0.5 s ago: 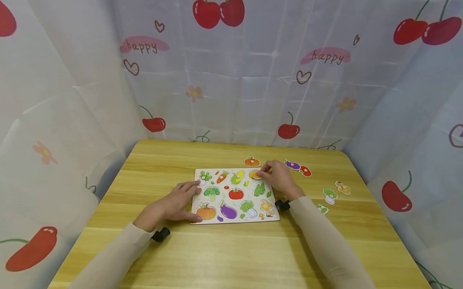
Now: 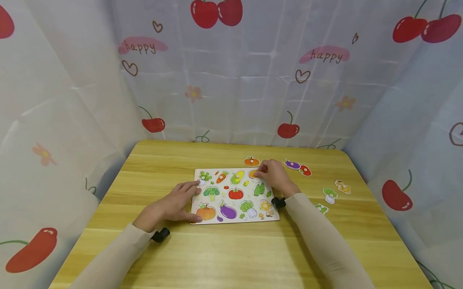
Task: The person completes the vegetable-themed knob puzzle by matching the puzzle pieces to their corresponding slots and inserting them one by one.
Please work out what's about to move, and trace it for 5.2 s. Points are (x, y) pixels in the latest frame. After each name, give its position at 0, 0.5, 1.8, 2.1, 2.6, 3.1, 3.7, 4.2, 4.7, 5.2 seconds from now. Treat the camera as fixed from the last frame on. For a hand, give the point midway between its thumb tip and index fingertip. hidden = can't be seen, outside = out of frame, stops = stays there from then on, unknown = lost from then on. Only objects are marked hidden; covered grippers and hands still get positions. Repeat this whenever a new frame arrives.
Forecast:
right hand: (258, 174) (257, 174) (261, 171) (266, 170) (276, 172) (282, 178) (281, 184) stops

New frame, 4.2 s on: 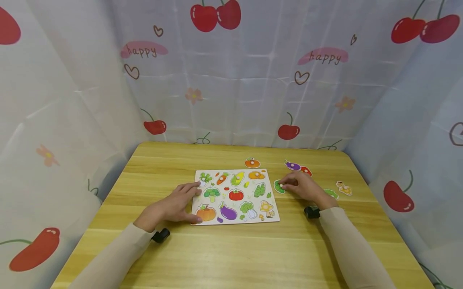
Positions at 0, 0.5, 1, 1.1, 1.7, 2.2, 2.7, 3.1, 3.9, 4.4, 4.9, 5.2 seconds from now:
green broccoli puzzle piece: (279, 186) (279, 187) (279, 186) (279, 186) (273, 183) (259, 183) (243, 184) (230, 187) (214, 192) stops
right hand: (282, 185) (282, 185) (283, 187) (283, 186) (277, 184) (262, 184) (247, 185) (234, 189) (216, 194) (213, 194) stops

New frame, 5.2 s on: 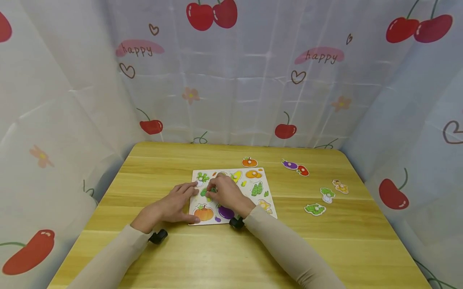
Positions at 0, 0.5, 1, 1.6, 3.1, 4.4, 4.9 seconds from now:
right hand: (208, 194) (209, 194) (211, 193) (223, 188) (288, 168) (305, 175) (305, 176)

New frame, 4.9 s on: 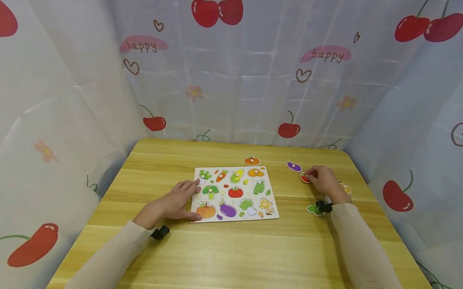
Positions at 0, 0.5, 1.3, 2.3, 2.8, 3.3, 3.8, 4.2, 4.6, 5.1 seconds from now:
red tomato puzzle piece: (305, 178) (303, 178) (298, 178) (275, 178) (258, 181) (244, 185) (236, 189) (235, 192) stops
right hand: (308, 176) (306, 176) (301, 177) (277, 178) (260, 182) (246, 186) (238, 190) (236, 191) stops

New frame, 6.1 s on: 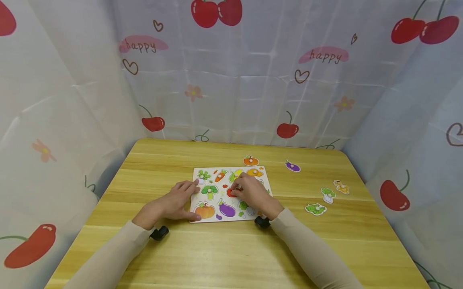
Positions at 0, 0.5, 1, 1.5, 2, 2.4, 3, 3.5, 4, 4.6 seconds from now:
green pea pod puzzle piece: (315, 210) (315, 210) (315, 210) (315, 210) (316, 207) (315, 208) (306, 205) (287, 196) (268, 190) (259, 188)
right hand: (233, 193) (242, 191) (267, 188) (295, 195) (315, 208) (316, 210) (309, 205) (289, 195) (270, 188) (260, 186)

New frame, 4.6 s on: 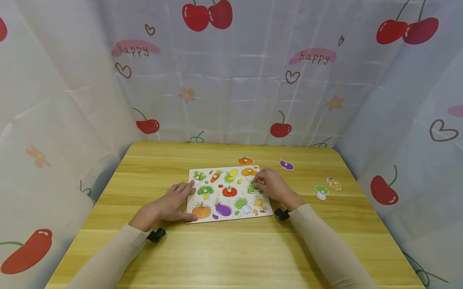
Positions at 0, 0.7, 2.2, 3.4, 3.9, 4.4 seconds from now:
right hand: (255, 185) (253, 186) (252, 178) (246, 161) (248, 161) (244, 165)

